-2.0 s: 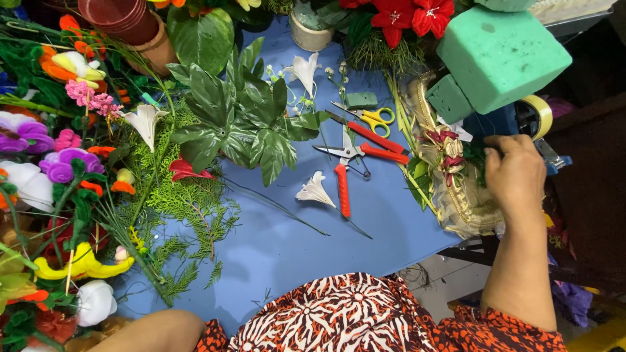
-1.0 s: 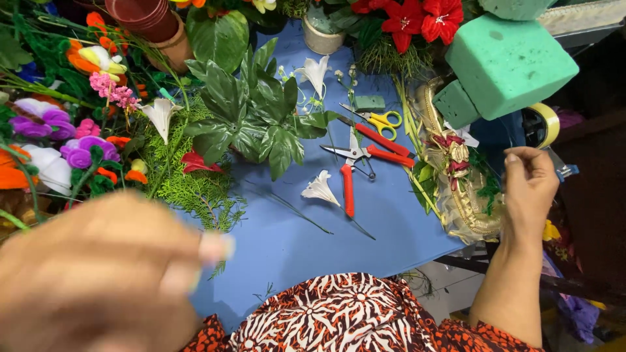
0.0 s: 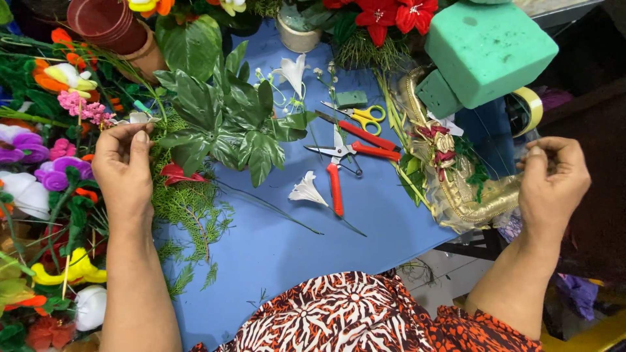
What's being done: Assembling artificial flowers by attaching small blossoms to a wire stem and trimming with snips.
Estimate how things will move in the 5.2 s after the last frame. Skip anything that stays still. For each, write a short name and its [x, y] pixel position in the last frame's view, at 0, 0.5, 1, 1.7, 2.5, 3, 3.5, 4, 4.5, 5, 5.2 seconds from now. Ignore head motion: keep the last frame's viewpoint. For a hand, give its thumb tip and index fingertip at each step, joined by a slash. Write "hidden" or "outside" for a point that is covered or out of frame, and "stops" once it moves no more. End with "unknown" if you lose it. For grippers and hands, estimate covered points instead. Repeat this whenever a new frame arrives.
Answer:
thin green wire stem: [533, 140] [557, 142] [575, 116] [246, 166] [284, 178] [280, 176] [322, 218] [301, 180] [325, 157] [324, 139] [327, 112]
left hand: [142, 135]/[139, 129] [141, 137]/[139, 131] [119, 133]/[113, 124] [266, 170]/[275, 186] [270, 173]/[268, 165] [269, 160]/[266, 156] [250, 162]/[249, 156] [280, 183]/[286, 167] [291, 194]/[302, 174] [290, 188]/[301, 165] [287, 183]/[298, 158]
right hand: [540, 150]/[533, 146] [579, 172]/[568, 166] [560, 168]/[552, 162] [297, 181]/[288, 183] [300, 183]/[289, 191] [295, 186]/[284, 195] [306, 200]/[282, 202] [314, 169]/[304, 173] [324, 152]/[317, 134] [328, 132]/[319, 127] [322, 114]/[315, 114]

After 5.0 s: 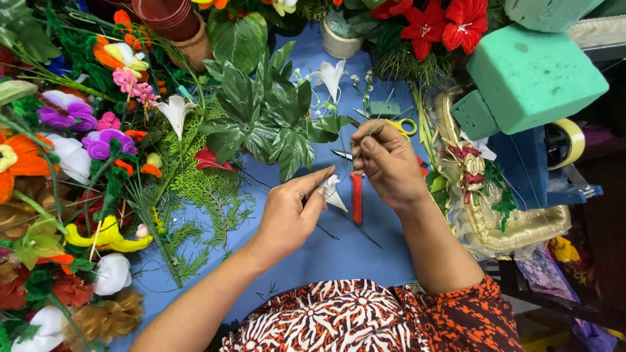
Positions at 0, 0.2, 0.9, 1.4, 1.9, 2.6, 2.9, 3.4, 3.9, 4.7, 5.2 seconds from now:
thin green wire stem: [360, 145] [367, 119] [357, 84] [359, 95] [356, 100] [368, 98] [372, 101] [416, 83] [447, 76] [394, 99] [383, 93]
left hand: [320, 188]/[334, 167] [318, 183]/[332, 159] [343, 179]/[343, 150] [341, 182]/[342, 158] [335, 181]/[344, 168] [339, 189]/[353, 177] [331, 210]/[346, 188] [138, 246]/[131, 225] [38, 272]/[47, 268] [319, 187]/[327, 157] [322, 164]/[329, 142]
right hand: [364, 138]/[356, 132] [362, 120]/[355, 119] [346, 93]/[352, 100] [358, 79]/[355, 96] [356, 82]/[356, 99] [368, 77]/[360, 95] [372, 82]/[366, 101] [431, 61]/[417, 72] [472, 44]/[455, 57] [422, 77]/[401, 86] [410, 65]/[393, 77]

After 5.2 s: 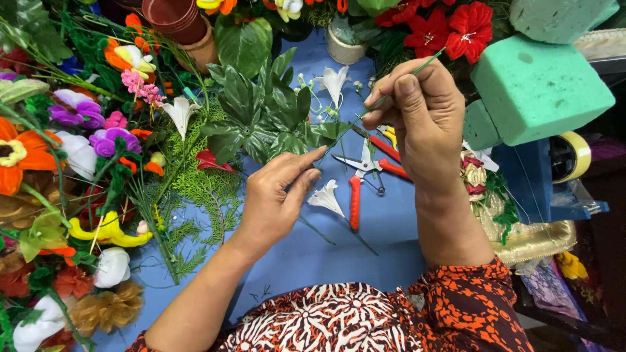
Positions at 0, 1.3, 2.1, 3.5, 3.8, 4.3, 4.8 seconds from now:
thin green wire stem: [377, 104] [308, 141] [137, 33] [243, 83] [265, 85] [276, 83] [311, 100]
sprig of small white buds: [328, 113] [328, 113] [328, 113] [350, 90] [357, 88] [313, 154] [307, 187]
left hand: [316, 171]/[324, 149] [291, 150]/[306, 148] [157, 53]/[169, 34] [258, 148]/[269, 136] [273, 160]/[282, 154] [278, 163]/[290, 167] [295, 171]/[304, 178]
right hand: [401, 77]/[386, 88] [386, 96]/[375, 78] [256, 348]/[232, 349] [355, 86]/[359, 83] [369, 72]/[366, 72] [324, 134]/[317, 132] [320, 129]/[307, 108]

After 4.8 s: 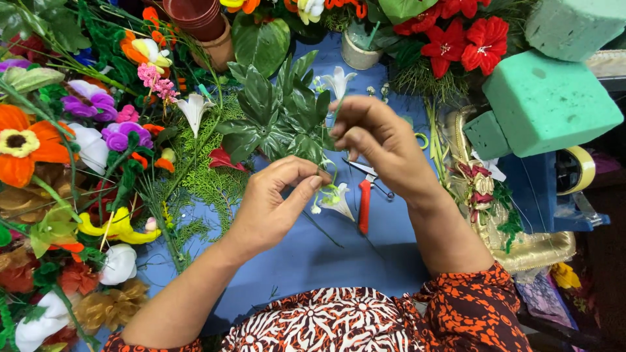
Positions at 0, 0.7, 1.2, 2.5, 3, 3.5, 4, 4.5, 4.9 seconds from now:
thin green wire stem: [340, 106] [434, 88] [323, 159] [303, 155] [303, 154] [303, 160] stops
sprig of small white buds: [328, 191] [319, 182] [316, 186] [256, 175] [250, 169] [252, 167] [255, 165] [256, 156] [255, 152]
left hand: [320, 175]/[328, 182] [312, 174]/[317, 169] [311, 175]/[319, 170] [287, 152]/[293, 143] [283, 149]/[290, 143] [286, 154]/[294, 148] [288, 154]/[297, 151] [292, 156]/[300, 154] [292, 157]/[300, 154]
right hand: [347, 134]/[333, 112] [423, 103]/[405, 108] [328, 148]/[318, 158] [325, 163]/[299, 154] [323, 164]/[305, 147] [320, 160]/[303, 155] [323, 156]/[306, 161] [324, 158]/[305, 164] [315, 161]/[303, 162]

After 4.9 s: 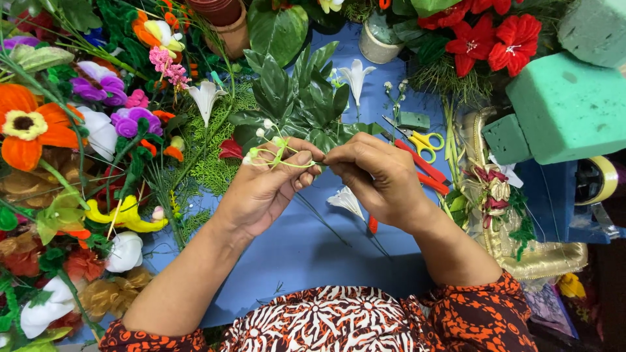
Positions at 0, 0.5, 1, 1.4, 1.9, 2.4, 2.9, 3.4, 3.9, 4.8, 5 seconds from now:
thin green wire stem: [321, 163] [321, 161] [321, 155] [320, 155] [318, 156] [313, 147] [319, 146] [318, 146] stops
sprig of small white buds: [274, 149] [274, 147] [279, 140] [277, 138] [276, 133] [280, 145] [318, 172] [328, 181] stops
left hand: [309, 154]/[317, 150] [309, 154]/[316, 146] [313, 156]/[316, 147] [316, 157]/[316, 148] [312, 155]/[311, 148] [303, 149]/[302, 139] [305, 153]/[317, 140] [309, 152]/[315, 143] stops
right hand: [334, 160]/[322, 161] [332, 158]/[321, 161] [331, 159]/[322, 155] [328, 160]/[322, 158] [326, 159]/[321, 160] [328, 158]/[320, 148] [336, 149]/[325, 138] [330, 154]/[323, 139] [331, 151]/[319, 150] stops

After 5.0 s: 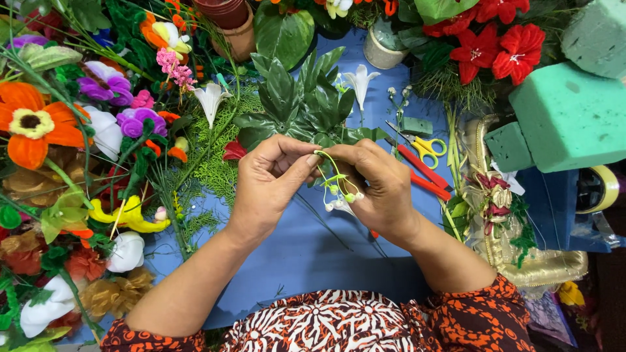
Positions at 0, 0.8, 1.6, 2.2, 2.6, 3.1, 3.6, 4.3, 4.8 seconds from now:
thin green wire stem: [319, 151] [321, 151] [323, 150] [317, 161] [320, 163] [317, 170] [306, 158] [356, 288] [342, 170]
sprig of small white buds: [335, 182] [336, 182] [340, 178] [338, 183] [342, 185] [337, 182] [345, 192] [337, 233] [318, 167]
left hand: [317, 157]/[317, 147] [317, 157]/[317, 146] [317, 154]/[323, 150] [310, 157]/[318, 161] [316, 163]/[318, 158] [310, 161]/[311, 152] [319, 165]/[318, 157] [348, 206]/[356, 205] [337, 181]/[339, 171]
right hand: [338, 161]/[324, 153] [342, 164]/[329, 155] [335, 162]/[325, 156] [329, 169]/[320, 164] [329, 167]/[321, 163] [326, 171]/[324, 157] [336, 170]/[328, 170] [355, 188]/[338, 198] [347, 163]/[343, 164]

